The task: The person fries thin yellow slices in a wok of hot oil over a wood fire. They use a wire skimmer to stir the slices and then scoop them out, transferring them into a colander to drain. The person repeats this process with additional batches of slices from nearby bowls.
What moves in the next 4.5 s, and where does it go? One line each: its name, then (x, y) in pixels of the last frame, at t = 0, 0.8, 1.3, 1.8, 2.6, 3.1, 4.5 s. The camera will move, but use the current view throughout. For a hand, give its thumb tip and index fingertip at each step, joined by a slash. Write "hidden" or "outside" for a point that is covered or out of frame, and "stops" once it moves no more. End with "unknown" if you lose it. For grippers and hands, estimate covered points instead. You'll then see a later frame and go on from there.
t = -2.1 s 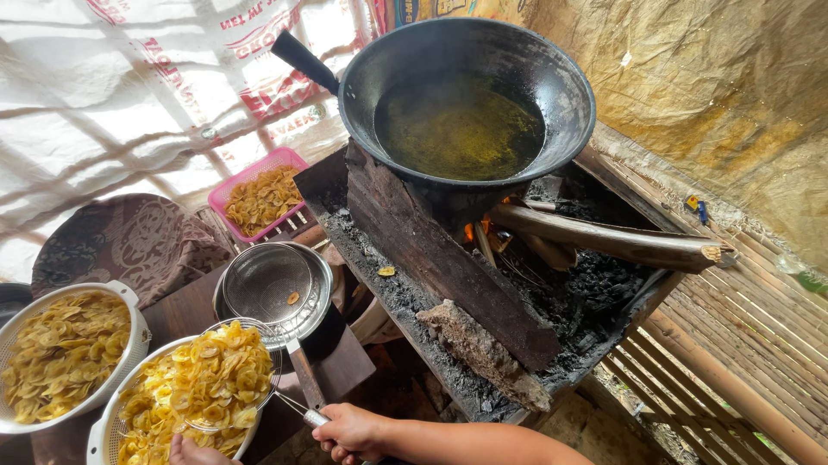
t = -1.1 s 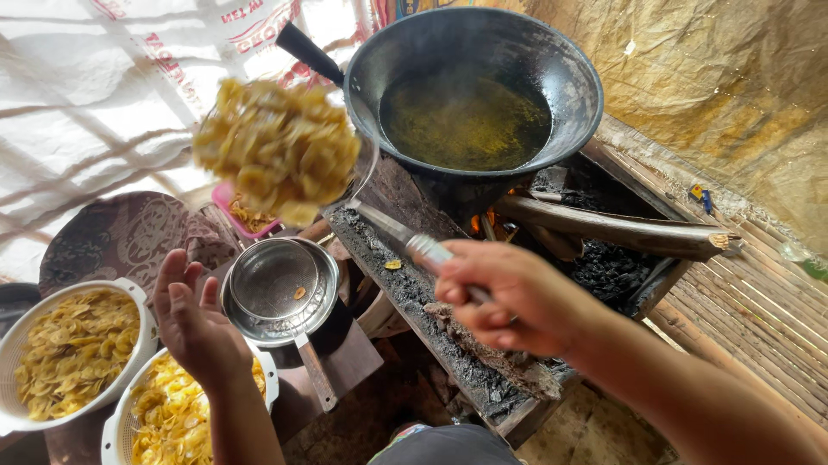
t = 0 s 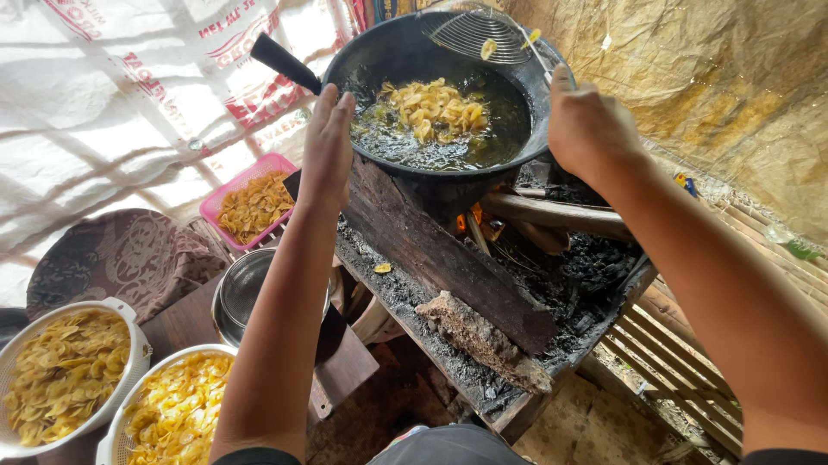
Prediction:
wire skimmer: (489, 36) (488, 94) (423, 52) (479, 74) (438, 67) (482, 86) (464, 100)
batch of thin yellow slices: (433, 110) (437, 122) (442, 122) (449, 125) (443, 125) (461, 124) (457, 120)
left hand: (346, 96)/(332, 85) (391, 100)/(362, 76) (390, 105)/(366, 86) (395, 95)/(365, 73) (390, 101)/(366, 85) (383, 94)/(360, 80) (396, 98)/(371, 81)
right hand: (565, 107)/(570, 62) (552, 110)/(566, 118) (493, 62)/(486, 52) (618, 91)/(596, 69) (498, 70)/(494, 55) (614, 99)/(601, 74) (552, 100)/(539, 85)

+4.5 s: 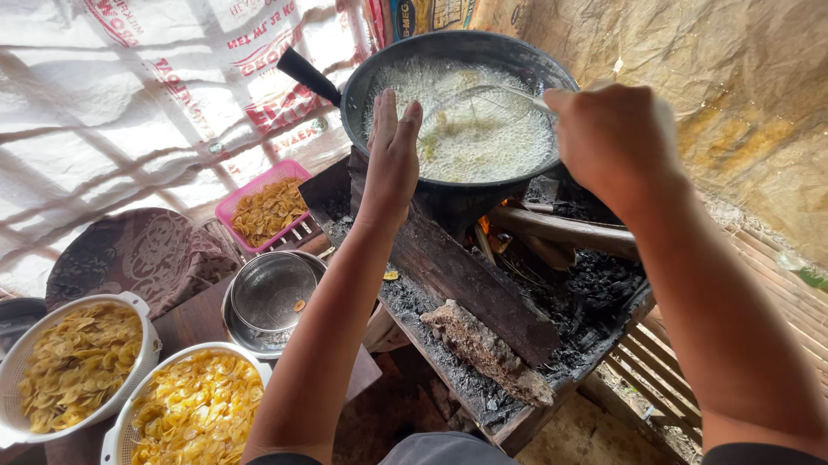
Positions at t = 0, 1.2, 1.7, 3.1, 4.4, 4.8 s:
wire skimmer: (479, 110) (524, 99) (469, 96) (423, 81) (521, 51) (477, 59)
batch of thin yellow slices: (471, 129) (450, 126) (444, 117) (444, 137) (468, 131) (468, 133)
left hand: (413, 106)/(389, 89) (410, 114)/(380, 95) (397, 112)/(371, 94) (393, 112)/(366, 97) (408, 112)/(381, 96) (404, 112)/(379, 97)
right hand: (565, 113)/(553, 98) (585, 108)/(605, 120) (549, 109)/(566, 119) (481, 91)/(472, 73) (587, 71)/(595, 76) (569, 80)/(580, 68)

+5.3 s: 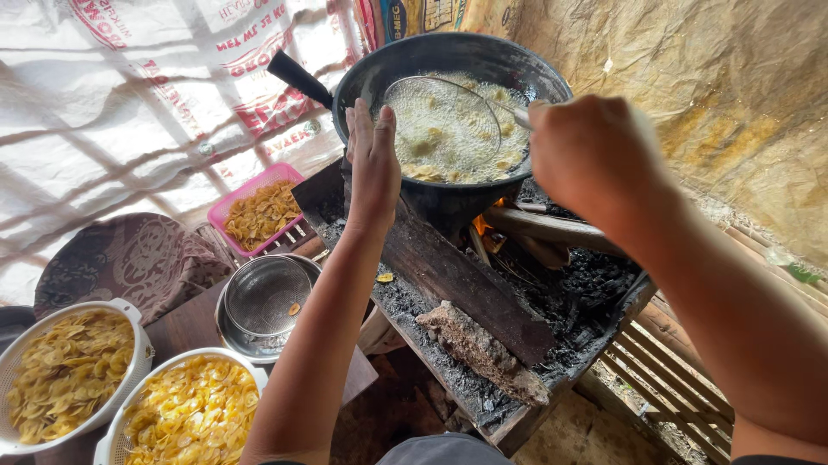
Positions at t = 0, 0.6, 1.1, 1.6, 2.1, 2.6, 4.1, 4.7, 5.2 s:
wire skimmer: (450, 119) (400, 74) (512, 79) (496, 103) (496, 71) (456, 70) (472, 77) (503, 74) (503, 92)
batch of thin yellow slices: (450, 132) (438, 140) (470, 134) (456, 129) (464, 133) (452, 131) (462, 126) (469, 132) (454, 128)
right hand: (545, 136)/(550, 136) (470, 86)/(451, 71) (668, 80)/(641, 71) (564, 116)/(571, 130) (566, 95)/(581, 108) (515, 71)/(525, 80) (556, 81)/(556, 98) (621, 82)/(596, 73) (565, 108)/(567, 103)

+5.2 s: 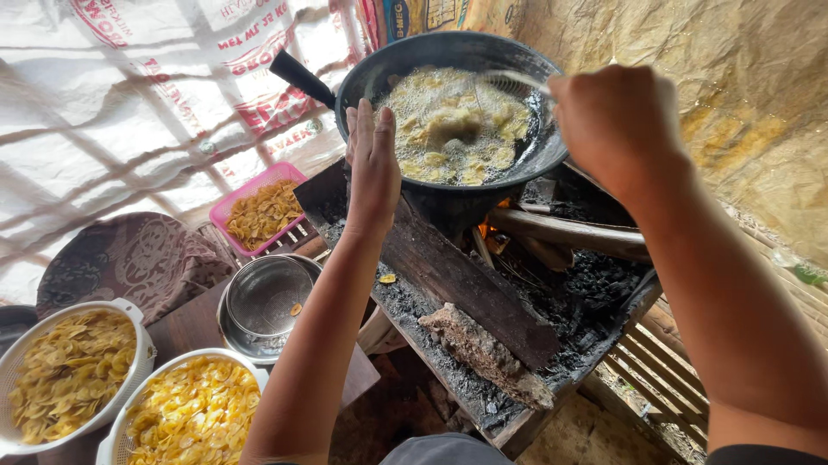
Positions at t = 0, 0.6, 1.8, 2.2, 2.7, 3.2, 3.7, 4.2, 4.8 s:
wire skimmer: (505, 90) (435, 84) (482, 71) (432, 110) (424, 122) (426, 79) (516, 113) (483, 61) (517, 90)
batch of thin yellow slices: (455, 127) (449, 140) (463, 134) (462, 129) (458, 125) (445, 132) (479, 130) (474, 125) (483, 134)
left hand: (385, 115)/(363, 99) (375, 122)/(358, 108) (390, 114)/(369, 101) (385, 113)/(362, 99) (365, 119)/(348, 103) (388, 115)/(369, 103) (453, 126)/(415, 93) (453, 123)/(419, 94) (433, 116)/(395, 91)
right hand: (567, 106)/(568, 101) (495, 83)/(494, 79) (571, 84)/(575, 91) (556, 134)/(555, 124) (527, 136)/(526, 132) (496, 94)/(473, 77) (624, 150)/(629, 144) (574, 81)/(566, 79) (631, 104)/(615, 88)

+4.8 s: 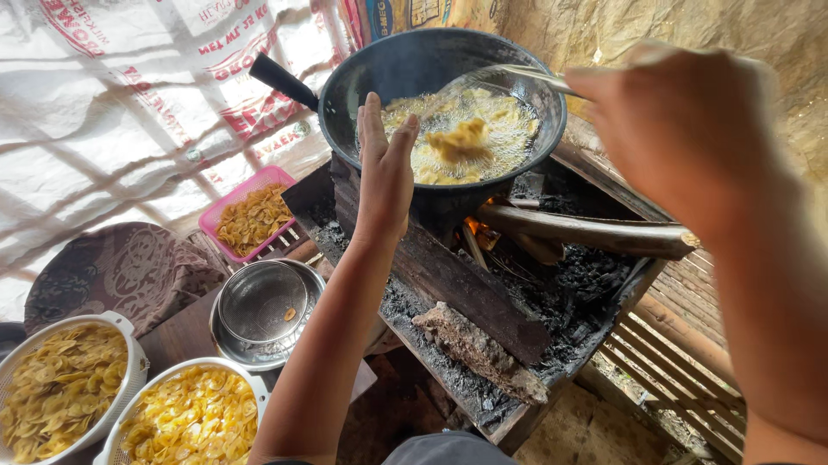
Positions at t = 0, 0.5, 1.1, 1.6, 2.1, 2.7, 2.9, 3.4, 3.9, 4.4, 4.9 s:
wire skimmer: (492, 88) (476, 101) (439, 109) (422, 66) (492, 61) (454, 61) (434, 57) (438, 86) (433, 89) (486, 67) (453, 58)
batch of thin yellow slices: (461, 134) (448, 128) (430, 135) (431, 128) (447, 127) stops
left hand: (411, 118)/(372, 94) (399, 125)/(362, 99) (369, 124)/(334, 102) (373, 121)/(334, 101) (396, 115)/(361, 95) (383, 114)/(347, 96) (370, 109)/(339, 94) (355, 111)/(330, 96) (356, 112)/(327, 96) (378, 110)/(350, 98) (367, 115)/(340, 106)
right hand: (605, 98)/(589, 82) (562, 109)/(552, 96) (521, 118)/(532, 144) (515, 85)/(521, 97) (565, 78)/(575, 89) (548, 77)/(549, 74) (565, 88)/(566, 75) (547, 128)/(533, 89) (530, 110)/(528, 90) (567, 79)/(573, 95) (522, 69)/(525, 64)

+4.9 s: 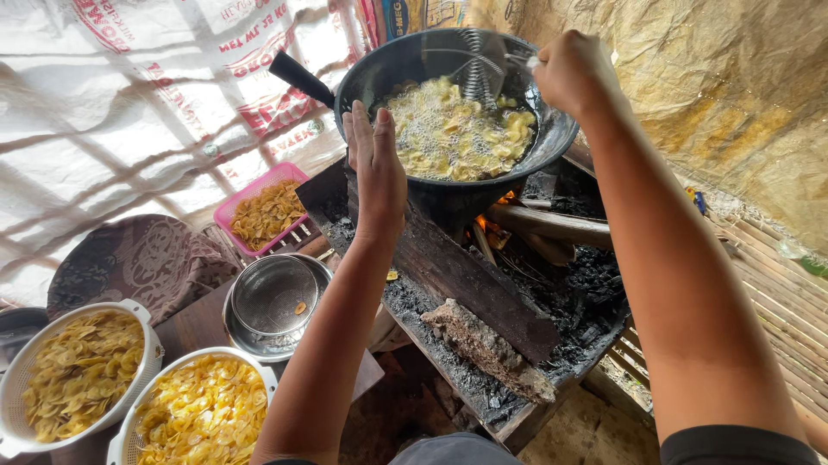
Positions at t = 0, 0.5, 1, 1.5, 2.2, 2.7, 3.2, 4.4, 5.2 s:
wire skimmer: (468, 58) (450, 129) (414, 58) (491, 73) (494, 114) (488, 73) (472, 66) (495, 90) (478, 79)
left hand: (382, 114)/(355, 104) (367, 114)/(343, 99) (372, 113)/(347, 98) (380, 111)/(352, 95) (375, 112)/(351, 97) (374, 116)/(350, 101) (375, 120)/(350, 107) (376, 114)/(353, 97) (412, 131)/(387, 102)
right hand: (538, 71)/(541, 65) (584, 122)/(584, 111) (498, 71)/(482, 40) (612, 100)/(587, 82) (632, 177)/(628, 146) (580, 102)/(582, 101) (563, 96)/(569, 101) (603, 111)/(589, 103) (545, 99)/(548, 101)

